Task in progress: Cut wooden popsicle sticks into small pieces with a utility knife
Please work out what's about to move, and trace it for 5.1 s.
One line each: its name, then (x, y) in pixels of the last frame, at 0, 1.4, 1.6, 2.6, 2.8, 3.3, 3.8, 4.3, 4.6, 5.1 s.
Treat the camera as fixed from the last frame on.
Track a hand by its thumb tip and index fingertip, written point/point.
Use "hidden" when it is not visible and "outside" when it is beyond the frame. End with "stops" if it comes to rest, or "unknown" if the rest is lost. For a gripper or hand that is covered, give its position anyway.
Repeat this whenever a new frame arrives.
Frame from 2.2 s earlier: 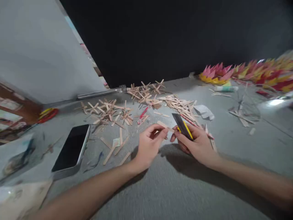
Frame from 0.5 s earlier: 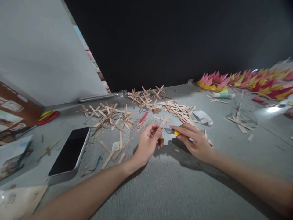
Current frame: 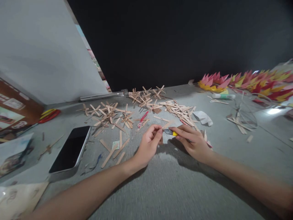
left hand: (164, 129)/(163, 132) (165, 131)/(163, 136) (165, 131)/(162, 136) (166, 133)/(162, 138) stops

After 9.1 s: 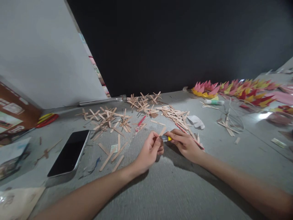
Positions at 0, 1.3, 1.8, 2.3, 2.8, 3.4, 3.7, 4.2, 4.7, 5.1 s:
yellow and black utility knife: (170, 139) (172, 136) (171, 145) (171, 144) (171, 145) (172, 151) (172, 153) (171, 150) (168, 144) (171, 141)
wooden popsicle stick: (162, 133) (155, 130) (154, 130) (155, 130) stops
left hand: (162, 137)/(159, 142) (157, 133)/(155, 137) (156, 133)/(154, 136) (156, 134)/(155, 139) (156, 136)/(155, 139) (157, 135)/(155, 140) (156, 134)/(154, 140) (158, 134)/(155, 139) stops
right hand: (171, 139)/(162, 135) (173, 139)/(166, 135) (168, 142)/(162, 134) (167, 142)/(162, 133) (167, 143)/(162, 134) (166, 143)/(160, 136) (166, 143)/(159, 138) (165, 143)/(160, 136) (171, 147)/(161, 135) (177, 147)/(160, 136)

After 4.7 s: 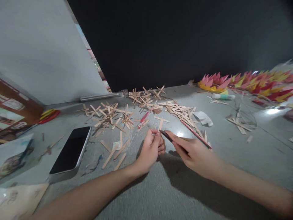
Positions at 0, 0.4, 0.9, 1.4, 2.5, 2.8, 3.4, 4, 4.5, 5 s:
yellow and black utility knife: (173, 142) (176, 139) (178, 140) (178, 141) (176, 139) (184, 137) (188, 131) (184, 134) (177, 134) (175, 139)
wooden popsicle stick: (160, 127) (160, 127) (166, 130) hidden (162, 127) (158, 126) (169, 132) (160, 135) (153, 124) (156, 125)
left hand: (163, 131)/(159, 136) (163, 132)/(158, 135) (167, 137)/(164, 138) unknown
right hand: (177, 145)/(165, 133) (182, 145)/(165, 133) (176, 138)/(169, 136) (178, 141)/(167, 137) (175, 141)/(169, 137) (173, 134)/(173, 135) (177, 129)/(177, 126) (171, 134)/(173, 140) (176, 138)/(172, 133) (176, 141)/(167, 130)

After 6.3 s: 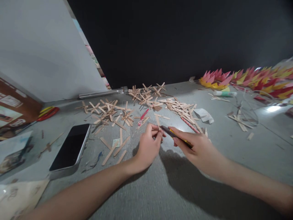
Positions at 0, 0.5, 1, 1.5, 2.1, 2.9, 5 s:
yellow and black utility knife: (177, 137) (177, 137) (179, 141) (178, 130) (177, 133) (176, 137) hidden
wooden popsicle stick: (158, 122) (157, 122) (156, 120) (159, 120) (161, 121) (161, 121) (169, 142)
left hand: (163, 129)/(159, 132) (162, 129)/(158, 131) (162, 129)/(158, 131) (163, 127)/(160, 130) (162, 126)/(162, 130) (163, 127)/(161, 131) (175, 152)/(173, 133)
right hand: (175, 139)/(167, 134) (171, 138)/(171, 147) (172, 136)/(168, 139) (174, 132)/(174, 137) (174, 135)/(167, 125) (173, 139)/(166, 128) unknown

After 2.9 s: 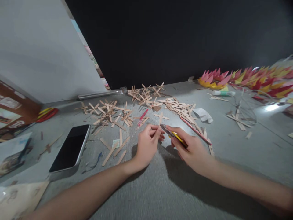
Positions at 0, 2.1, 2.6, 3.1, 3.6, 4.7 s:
yellow and black utility knife: (176, 136) hidden (181, 138) (178, 138) (176, 139) hidden
wooden popsicle stick: (161, 121) (169, 142) (169, 142) (169, 143) (169, 143) (166, 139)
left hand: (162, 127)/(160, 131) (174, 152)/(172, 133) (175, 152)/(172, 133) (174, 152)/(172, 133) (174, 152)/(172, 135) (162, 143)/(166, 143)

